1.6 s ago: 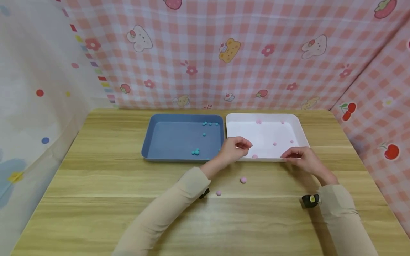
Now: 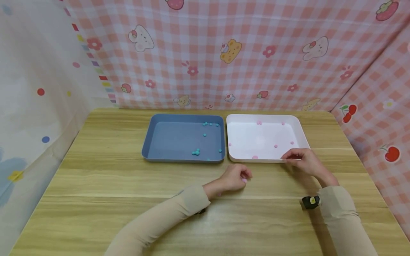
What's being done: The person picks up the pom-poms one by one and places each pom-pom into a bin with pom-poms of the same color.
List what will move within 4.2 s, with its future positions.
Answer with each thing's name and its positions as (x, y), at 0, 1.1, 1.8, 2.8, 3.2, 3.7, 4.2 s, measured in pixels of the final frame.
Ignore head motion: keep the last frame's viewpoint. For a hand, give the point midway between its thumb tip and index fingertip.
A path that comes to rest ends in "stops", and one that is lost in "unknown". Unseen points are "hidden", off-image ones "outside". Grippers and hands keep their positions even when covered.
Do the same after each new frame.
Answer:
large pink pom-pom: (244, 180) (250, 148) (249, 157) stops
small pink pom-pom: (219, 194) (219, 194) (219, 194) hidden hidden (220, 191) (228, 185)
left hand: (244, 177) (249, 147) (241, 145) (224, 184) (221, 188) (219, 188) (226, 181)

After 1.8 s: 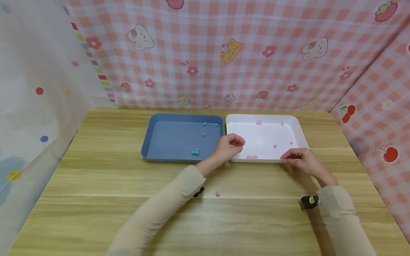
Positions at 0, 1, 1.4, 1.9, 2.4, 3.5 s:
small pink pom-pom: (218, 193) hidden hidden (219, 191) (227, 185) hidden
left hand: (241, 145) (223, 184) (220, 188) (219, 188) (225, 181) (250, 134)

